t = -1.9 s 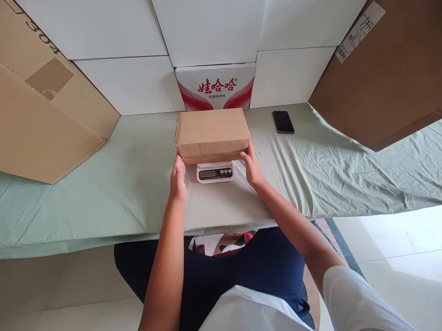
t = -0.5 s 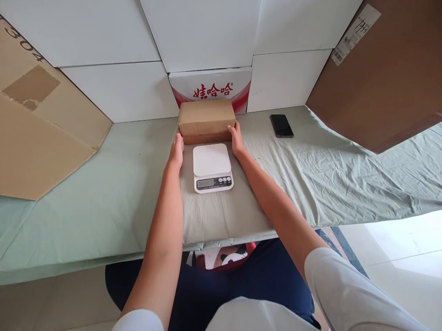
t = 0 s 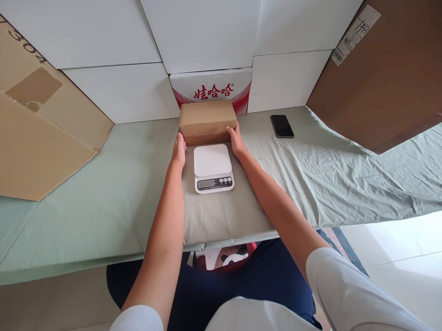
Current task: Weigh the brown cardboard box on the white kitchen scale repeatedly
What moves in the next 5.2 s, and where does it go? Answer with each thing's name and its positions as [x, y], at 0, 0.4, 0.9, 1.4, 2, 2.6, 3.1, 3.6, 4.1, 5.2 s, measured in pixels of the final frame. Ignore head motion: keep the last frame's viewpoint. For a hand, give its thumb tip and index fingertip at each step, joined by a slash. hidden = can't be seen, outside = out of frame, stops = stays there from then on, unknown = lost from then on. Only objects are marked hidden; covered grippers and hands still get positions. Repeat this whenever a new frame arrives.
small brown cardboard box: [208, 123] [207, 122] [211, 138] [210, 144] [210, 144] [211, 125] [207, 121] [207, 121] [206, 122] [210, 142]
left hand: [178, 130]/[187, 127] [176, 130]/[186, 127] [172, 169]/[183, 150] [174, 176]/[181, 155] [170, 177]/[172, 153] [172, 158]/[182, 137] [179, 132]/[188, 127] [174, 132]/[178, 127] [178, 131]/[187, 127] [176, 179]/[182, 156]
right hand: [228, 125]/[229, 116] [227, 124]/[229, 114] [238, 156]/[242, 134] [237, 160]/[241, 137] [243, 157]/[248, 136] [239, 139]/[240, 120] [227, 126]/[229, 116] [231, 123]/[238, 113] [225, 125]/[227, 115] [235, 161]/[239, 139]

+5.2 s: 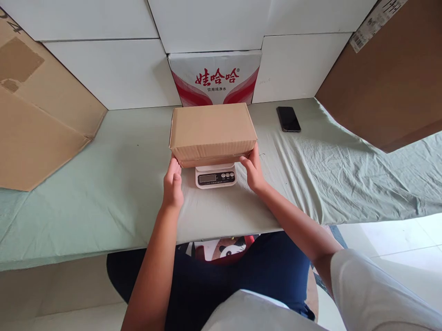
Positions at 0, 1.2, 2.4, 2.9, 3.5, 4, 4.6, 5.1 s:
small brown cardboard box: [213, 134] [209, 113] [207, 100] [212, 134] [214, 136] [213, 136] [208, 106] [209, 114]
left hand: [176, 174]/[182, 149] [179, 121]/[186, 119] [174, 135]/[181, 119] [174, 175]/[181, 148] [174, 173]/[181, 147] [175, 172]/[181, 146] [172, 120]/[182, 114] [177, 125]/[186, 119]
right hand: [240, 156]/[244, 132] [231, 116]/[232, 109] [234, 122]/[239, 97] [240, 153]/[244, 128] [241, 153]/[242, 135] [247, 147]/[247, 129] [237, 107]/[236, 94] [235, 114]/[233, 105]

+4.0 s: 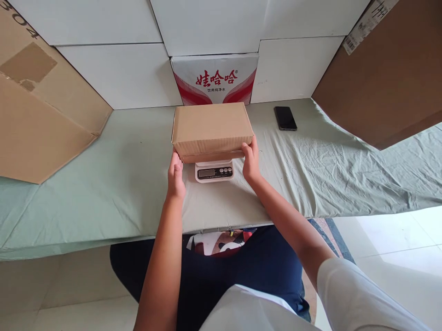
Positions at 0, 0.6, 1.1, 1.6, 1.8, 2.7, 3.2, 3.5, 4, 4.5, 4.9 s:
small brown cardboard box: [212, 131] [208, 105] [209, 113] [209, 113] [209, 113] [216, 133] stops
left hand: [176, 164]/[182, 142] [174, 117]/[184, 113] [179, 123]/[187, 118] [174, 122]/[184, 117] [179, 124]/[187, 117] [179, 165]/[184, 144] [180, 164]/[183, 144] [176, 164]/[175, 142] [176, 161]/[175, 141] [178, 162]/[176, 140] [179, 163]/[180, 143]
right hand: [244, 142]/[244, 126] [235, 106]/[234, 94] [233, 112]/[231, 104] unknown

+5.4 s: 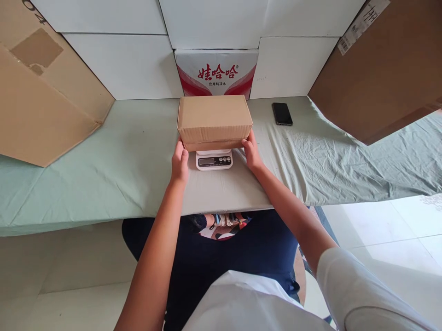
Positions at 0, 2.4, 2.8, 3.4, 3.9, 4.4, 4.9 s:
small brown cardboard box: [214, 122] [211, 106] [211, 102] [212, 121] stops
left hand: [184, 150]/[187, 134] [171, 112]/[179, 110] unknown
right hand: [242, 140]/[240, 124] [241, 107]/[243, 102] [227, 110]/[234, 94] [237, 144]/[245, 118] [237, 144]/[246, 117] [240, 140]/[240, 120] [238, 142]/[239, 120]

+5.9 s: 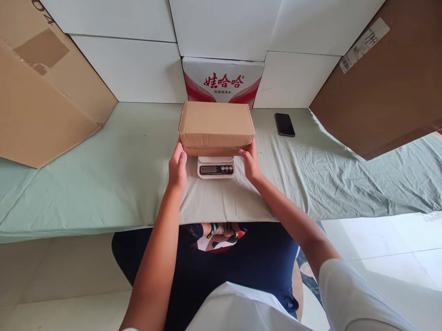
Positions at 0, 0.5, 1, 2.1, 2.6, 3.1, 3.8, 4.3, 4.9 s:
small brown cardboard box: [217, 129] [215, 106] [213, 112] [213, 111] [214, 110] [220, 122] [218, 132] stops
left hand: [183, 151]/[184, 135] [188, 115]/[194, 113] [154, 114]/[159, 112] [188, 117]/[194, 116] unknown
right hand: [240, 149]/[244, 129] [236, 115]/[242, 103] [247, 115]/[252, 110] [229, 120]/[230, 114] [230, 117]/[232, 110] [243, 147]/[245, 131] [243, 151]/[244, 134] [244, 149]/[244, 134] [257, 145]/[260, 128]

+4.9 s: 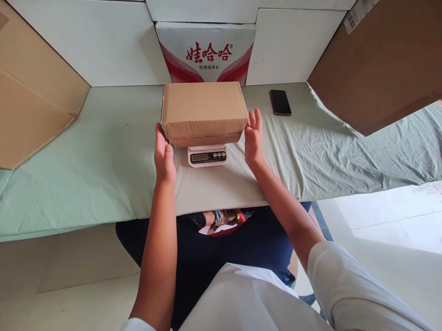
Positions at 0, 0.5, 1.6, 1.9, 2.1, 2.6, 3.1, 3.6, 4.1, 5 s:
small brown cardboard box: [204, 114] [205, 114] [204, 113] [201, 97] [198, 76] [203, 91] stops
right hand: [249, 126]/[253, 106] [247, 124]/[248, 107] [242, 128]/[234, 113] [240, 112]/[237, 93] [236, 91]/[234, 73] [227, 94]/[229, 85] [265, 85]/[270, 83] [227, 96]/[226, 88] [229, 96]/[228, 87] [225, 103]/[226, 90]

